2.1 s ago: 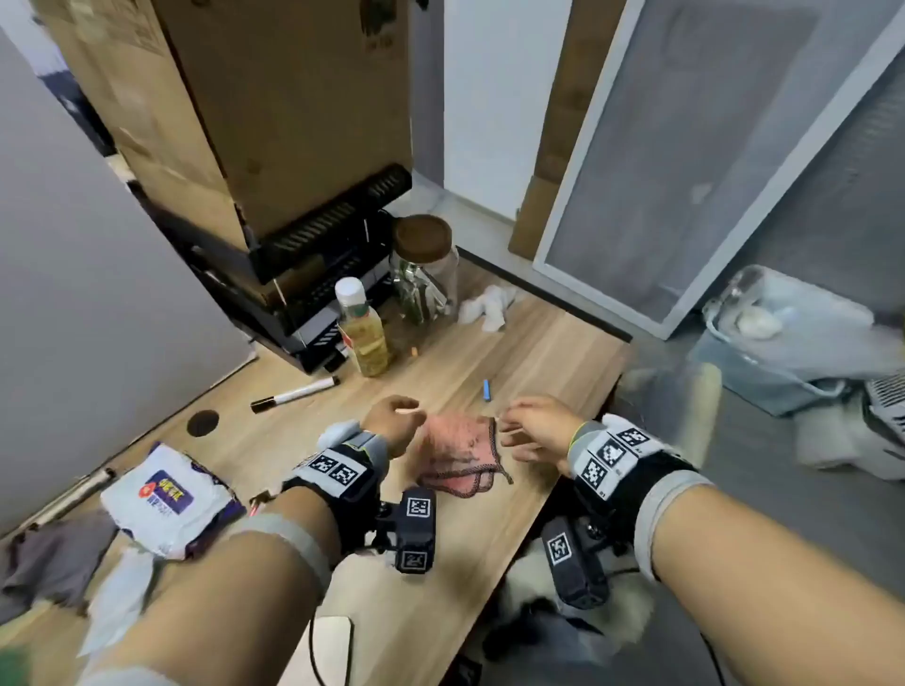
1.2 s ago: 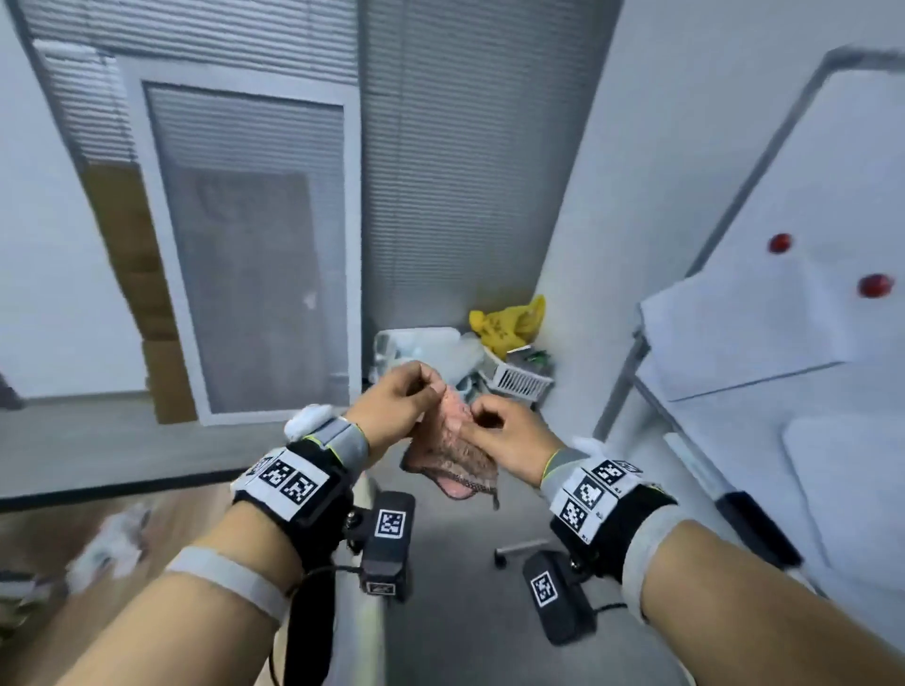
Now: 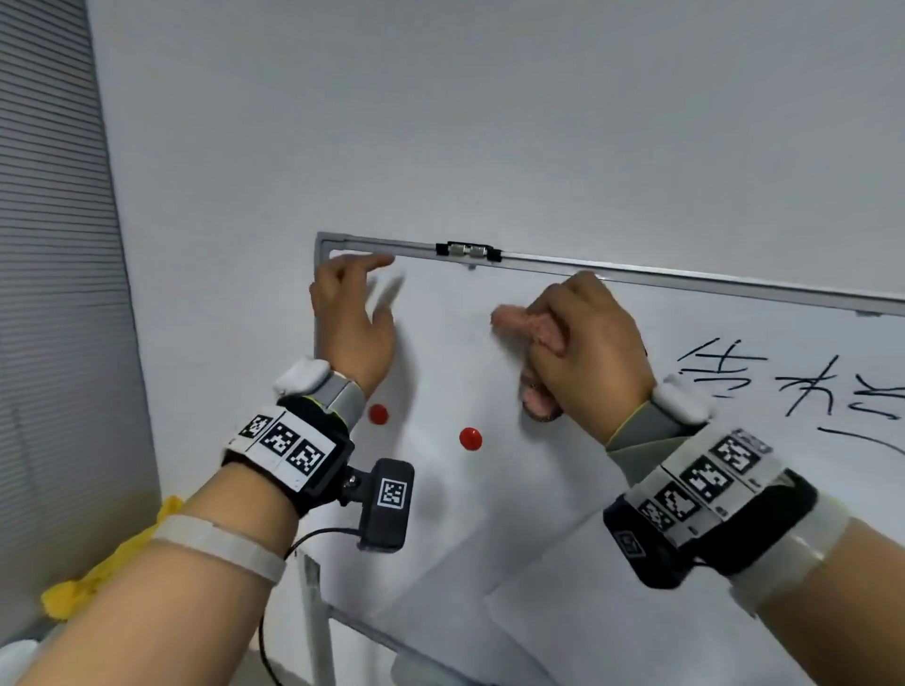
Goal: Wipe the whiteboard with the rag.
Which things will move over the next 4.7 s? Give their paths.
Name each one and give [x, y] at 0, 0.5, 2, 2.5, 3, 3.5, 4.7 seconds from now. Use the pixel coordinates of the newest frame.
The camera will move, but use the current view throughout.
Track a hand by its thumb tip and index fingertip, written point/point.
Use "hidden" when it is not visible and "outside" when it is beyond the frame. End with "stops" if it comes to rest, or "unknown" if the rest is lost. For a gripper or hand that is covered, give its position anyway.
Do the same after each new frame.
pink rag: [534, 354] [427, 333] [558, 517] [507, 555] [515, 589] [545, 655] outside
left hand: [381, 301]/[391, 262] [373, 282]/[412, 238] [483, 590]/[492, 571] [473, 663]/[494, 643] outside outside outside
right hand: [537, 331]/[535, 333] [443, 350]/[432, 334] [583, 551]/[562, 522] [532, 574]/[512, 567] [550, 621]/[521, 605] outside/[544, 661] outside

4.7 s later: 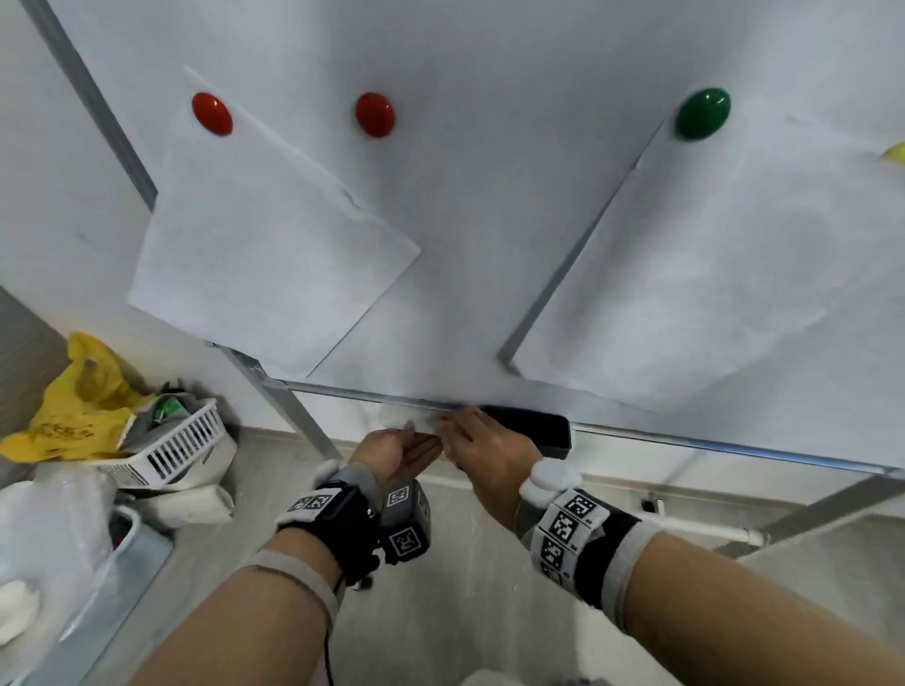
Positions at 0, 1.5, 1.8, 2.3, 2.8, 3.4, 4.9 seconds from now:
pink rag: [447, 423] [427, 410] [452, 412] [497, 485] [597, 485] [582, 436] [491, 473]
black whiteboard eraser: [529, 430] [529, 430] [529, 430] [529, 430] [556, 436] [491, 433] [449, 471]
left hand: [413, 427]/[429, 436] [401, 434]/[409, 423] [401, 425]/[416, 423] [473, 473]/[484, 469] [530, 446]/[541, 451] [490, 443]/[489, 450] [450, 480]/[459, 478]
right hand: [469, 455]/[452, 438] [409, 464]/[398, 426] [445, 448]/[432, 415] [515, 482]/[499, 480] [619, 487]/[593, 452] [594, 452]/[582, 423] [493, 465]/[478, 443]

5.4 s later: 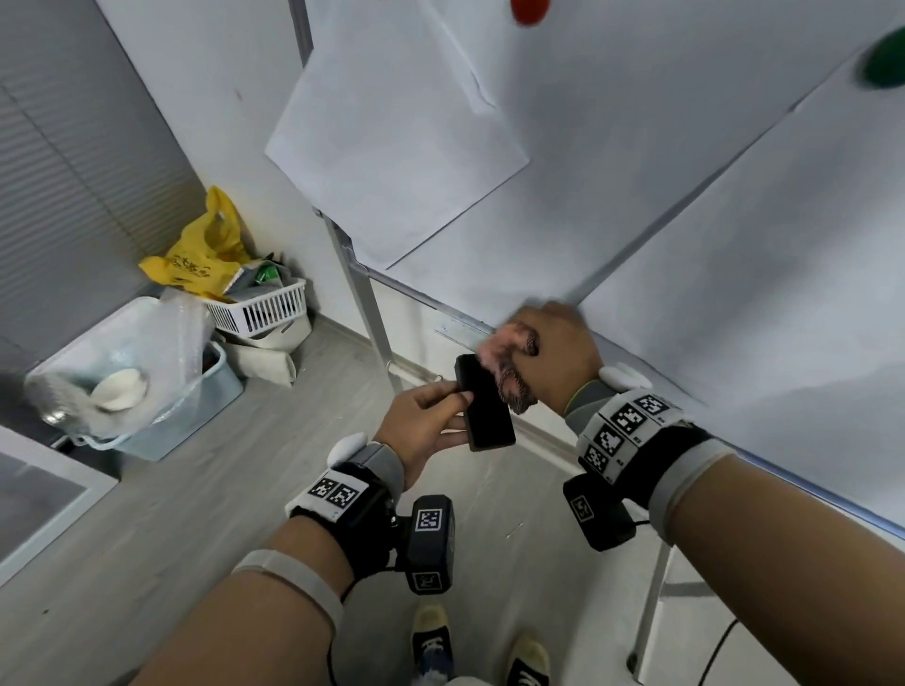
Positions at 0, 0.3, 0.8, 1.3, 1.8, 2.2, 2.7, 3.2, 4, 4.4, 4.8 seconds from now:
pink rag: [508, 361] [489, 335] [462, 332] [469, 339] [542, 371] [576, 383] [581, 385] [645, 433] [776, 493] outside outside
black whiteboard eraser: [484, 402] [441, 393] [410, 334] [426, 327] [443, 344] [444, 339] [459, 348] [520, 357] stops
left hand: [467, 401]/[473, 394] [424, 388]/[433, 389] [400, 335]/[411, 334] [411, 332]/[431, 323] [433, 353]/[453, 335] [435, 347]/[449, 333] [448, 356]/[458, 353] [517, 360]/[509, 371] [696, 480]/[686, 441] [749, 502]/[743, 458] [760, 507]/[770, 472]
right hand: [518, 351]/[510, 341] [506, 341]/[488, 336] [490, 359]/[461, 325] [491, 370]/[466, 329] [559, 395]/[540, 369] [598, 399]/[578, 395] [595, 420]/[573, 398] [670, 468]/[645, 457] [811, 518]/[769, 498] outside outside

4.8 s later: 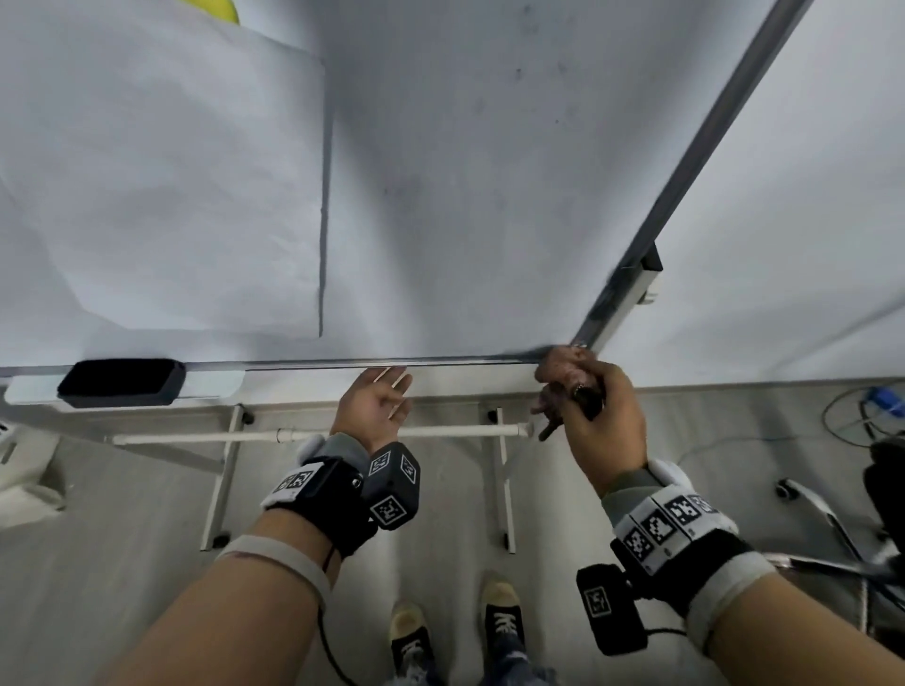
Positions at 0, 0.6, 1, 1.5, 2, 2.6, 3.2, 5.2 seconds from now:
pink rag: [563, 385] [490, 373] [515, 371] [447, 373] [454, 249] [413, 161] outside hidden
left hand: [399, 401]/[389, 368] [389, 406]/[381, 374] [379, 413]/[372, 366] [344, 404]/[339, 360] [314, 371]/[316, 374] [289, 263]/[305, 280] unknown
right hand: [568, 396]/[582, 370] [502, 379]/[499, 364] [524, 363]/[530, 362] [456, 365]/[456, 369] [466, 228]/[472, 187] [435, 157]/[408, 145] [498, 9]/[478, 12] outside

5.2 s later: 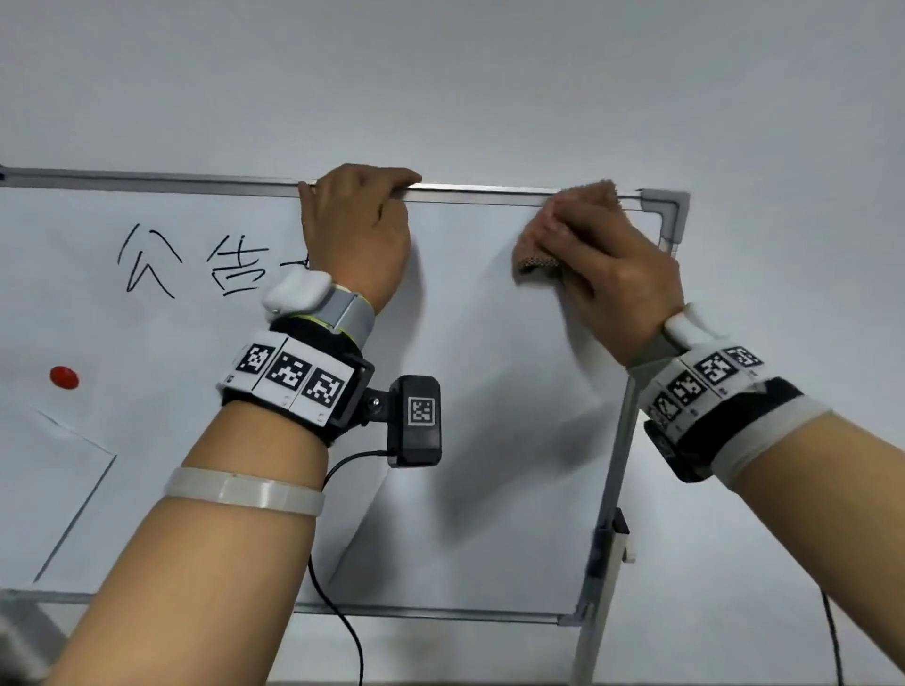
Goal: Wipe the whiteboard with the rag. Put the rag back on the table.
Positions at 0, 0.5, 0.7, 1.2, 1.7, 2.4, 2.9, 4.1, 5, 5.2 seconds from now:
pink rag: [554, 231] [477, 370] [430, 364] [482, 305] [480, 435] [610, 335] [561, 493] [502, 629] outside outside
left hand: [384, 197]/[419, 177] [377, 213]/[410, 176] [371, 222]/[408, 176] [376, 235]/[410, 180] [375, 239]/[403, 183] [428, 218]/[428, 189] [449, 225]/[412, 179] [382, 638]/[387, 629] outside outside
right hand: [558, 259]/[540, 234] [480, 385]/[468, 387] [430, 393]/[413, 396] [489, 335]/[473, 316] [498, 453]/[473, 445] [617, 356]/[600, 348] [576, 513]/[566, 520] [507, 652]/[497, 646] outside outside

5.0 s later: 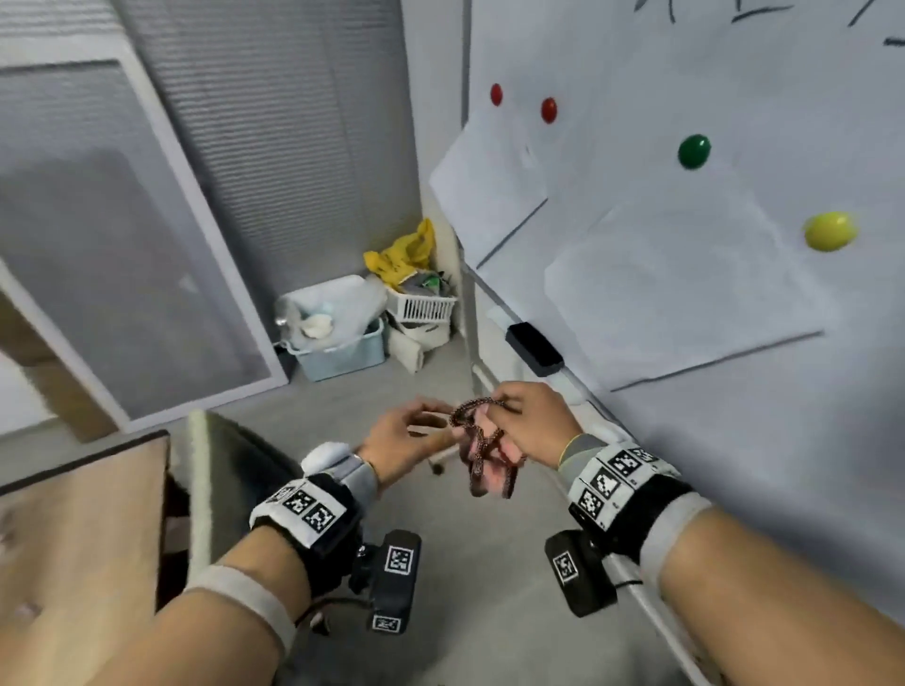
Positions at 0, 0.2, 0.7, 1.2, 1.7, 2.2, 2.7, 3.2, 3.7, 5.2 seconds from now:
pink rag: [488, 450] [391, 468] [91, 593] outside outside outside outside outside outside outside
left hand: [468, 431]/[456, 416] [360, 465]/[365, 462] [68, 575]/[56, 611] outside outside outside outside outside outside outside
right hand: [483, 409]/[487, 412] [394, 420]/[391, 424] [38, 534]/[119, 507] outside outside outside outside outside outside outside

